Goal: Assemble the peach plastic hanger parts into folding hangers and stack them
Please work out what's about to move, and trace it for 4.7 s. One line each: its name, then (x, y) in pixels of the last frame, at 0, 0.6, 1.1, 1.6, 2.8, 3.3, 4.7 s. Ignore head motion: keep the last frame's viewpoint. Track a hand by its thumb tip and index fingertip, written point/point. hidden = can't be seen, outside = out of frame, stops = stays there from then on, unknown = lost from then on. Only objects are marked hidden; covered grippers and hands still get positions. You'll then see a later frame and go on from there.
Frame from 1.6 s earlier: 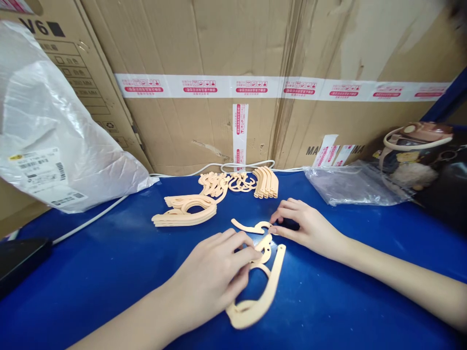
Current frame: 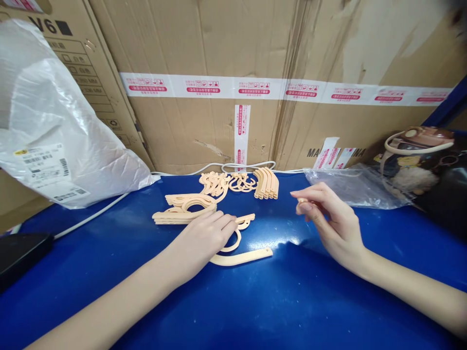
peach folding hanger: (230, 243) (234, 238) (237, 233) (238, 235) (238, 241) (237, 250) (257, 256)
peach notched hanger end piece: (303, 202) (274, 227) (272, 232) (274, 239) (284, 253) (261, 240) (277, 251)
left hand: (228, 228)/(239, 229) (254, 260)/(251, 257) (250, 247)/(248, 249) (251, 253)/(250, 256) (252, 258)/(252, 267) (237, 248)/(250, 235) (246, 261)/(263, 241)
right hand: (303, 204)/(289, 198) (275, 232)/(264, 231) (273, 232)/(281, 249) (270, 244)/(280, 255) (274, 254)/(284, 258) (282, 260)/(269, 267) (274, 234)/(265, 236)

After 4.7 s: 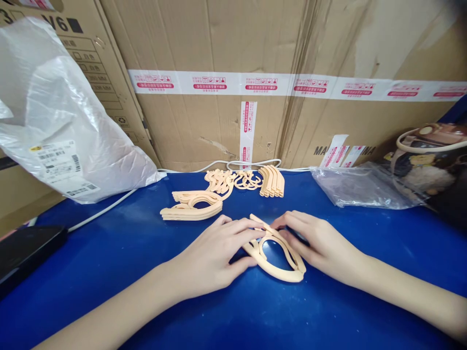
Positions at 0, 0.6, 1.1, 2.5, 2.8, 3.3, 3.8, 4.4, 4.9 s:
peach folding hanger: (266, 253) (262, 237) (260, 238) (195, 191) (196, 196) (197, 197) (196, 198) (196, 198) (193, 200)
peach notched hanger end piece: (286, 249) (268, 218) (266, 220) hidden hidden hidden hidden hidden hidden
left hand: (254, 258)/(272, 238) (261, 261)/(265, 211) (267, 277)/(267, 210) (199, 201)/(200, 176) (197, 208)/(199, 182) (198, 208)/(200, 182) (198, 210)/(201, 184) (198, 207)/(200, 181) (178, 194)/(178, 188)
right hand: (283, 231)/(273, 233) (282, 223)/(296, 239) (280, 227)/(292, 240) (277, 247)/(262, 221) stops

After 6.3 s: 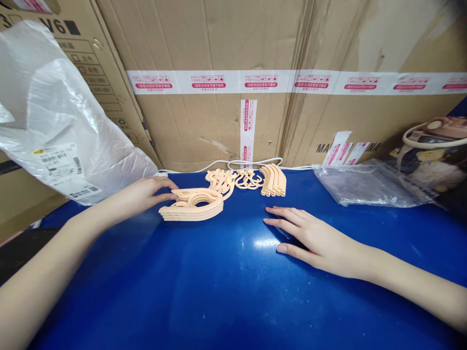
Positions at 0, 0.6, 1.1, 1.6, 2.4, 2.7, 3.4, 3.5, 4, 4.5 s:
peach curved hanger arm: hidden hidden hidden hidden (281, 178) (280, 179) (288, 169) (277, 191) (261, 245) (266, 247)
peach curved hanger arm: hidden hidden hidden hidden (281, 182) (281, 183) (289, 174) (279, 196) (263, 253) (272, 257)
left hand: (181, 194)/(180, 196) (165, 215)/(166, 212) (167, 216)/(165, 214) (175, 178)/(165, 184) (258, 264)/(264, 228) (256, 262)/(261, 227) (256, 257)/(259, 216) (255, 249)/(256, 205) (242, 253)/(241, 252) (256, 260)/(241, 250)
right hand: (280, 249)/(264, 222) (280, 249)/(264, 222) (280, 249)/(263, 222) (280, 249)/(264, 222) (277, 170)/(284, 172) (275, 172)/(282, 171) (286, 171)/(283, 169) (280, 203)/(272, 193) (264, 263)/(262, 246) (258, 180)/(255, 180)

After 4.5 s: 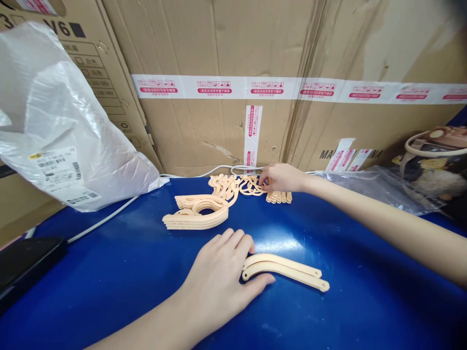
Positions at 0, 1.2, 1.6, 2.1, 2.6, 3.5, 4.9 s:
peach curved hanger arm: (281, 262) (291, 271) stops
peach curved hanger arm: (285, 271) (299, 284) stops
peach hanger hook: (255, 188) (245, 235) (238, 237) (242, 240) stops
peach notched hanger end pieces: hidden hidden hidden (228, 176) (275, 228) (279, 230) (281, 226)
left hand: (268, 275)/(252, 264) (224, 185)/(215, 191) (234, 191)/(220, 191) (230, 179)/(222, 182) (267, 239)/(260, 244) (263, 237)/(272, 238) (279, 257)/(274, 228)
right hand: (264, 187)/(261, 186) (249, 252)/(257, 253) (239, 258)/(250, 253) (273, 238)/(276, 240) (300, 205)/(281, 207) (294, 230)/(287, 225) (294, 221)/(287, 215)

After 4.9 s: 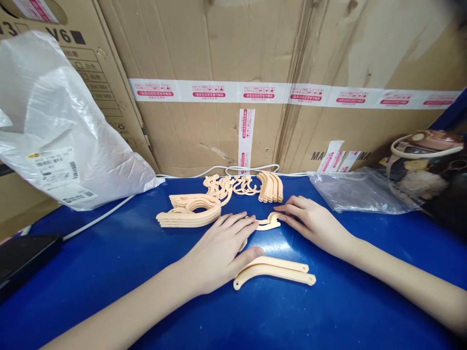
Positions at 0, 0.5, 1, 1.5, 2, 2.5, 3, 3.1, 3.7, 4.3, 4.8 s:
peach curved hanger arm: (272, 262) (272, 262) (272, 262) (272, 262) (272, 262) (272, 262) (272, 262) (272, 262) (274, 262) (209, 251) (225, 250)
peach hanger hook: (243, 245) (240, 240) (237, 236) (243, 233) (261, 234) (273, 243) (268, 234) (267, 232) (260, 222) (262, 222) (269, 215)
peach notched hanger end pieces: (269, 223) (269, 223) (267, 223) (268, 222) (257, 224) stops
left hand: (264, 251)/(262, 225) (262, 247)/(266, 227) (239, 241)/(232, 250) (239, 239)/(236, 247) (265, 267)/(262, 274) (272, 284)/(271, 286) (254, 239)/(250, 241) (246, 235)/(257, 230) (252, 274)/(248, 276) (231, 209)/(231, 236) (250, 265)/(234, 267)
right hand: (281, 218)/(275, 213) (282, 216)/(278, 216) (285, 222)/(277, 221) (284, 228)/(277, 228) (278, 243)/(263, 221) (283, 245)/(277, 235) (270, 251)/(262, 238) (263, 250)/(264, 246) (258, 245)/(259, 237) (260, 233)/(258, 236) (263, 227)/(269, 224)

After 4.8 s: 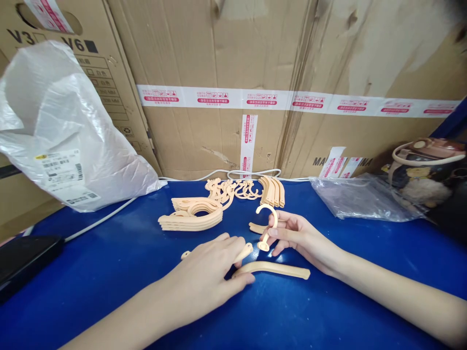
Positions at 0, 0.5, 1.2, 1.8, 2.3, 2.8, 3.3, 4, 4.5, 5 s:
peach curved hanger arm: (228, 255) (234, 245) (223, 247) (221, 252) (220, 251) (223, 251) (218, 261) (222, 265) (226, 271) (223, 273)
peach curved hanger arm: (272, 267) (272, 267) (272, 267) (272, 267) (272, 267) (272, 267) (272, 267) (277, 249) (272, 260) (270, 255)
peach hanger hook: (272, 220) (273, 218) (274, 222) (272, 223) (272, 222) (274, 222) (272, 222) (249, 208) (256, 214) (255, 216)
left hand: (253, 271)/(237, 273) (254, 252)/(246, 268) (257, 258)/(247, 261) (252, 262)/(248, 266) (250, 260)/(247, 265) (253, 259)/(252, 260) (260, 247)/(252, 265) (252, 231)/(255, 234) (256, 241)/(258, 246) (255, 240)/(260, 241)
right hand: (266, 232)/(271, 229) (268, 229)/(264, 213) (268, 233)/(263, 208) (266, 233)/(263, 202) (266, 234)/(261, 202) (268, 235)/(262, 205) (266, 245)/(257, 221) (269, 252)/(276, 264) (266, 266)/(256, 259) (271, 261)/(259, 247)

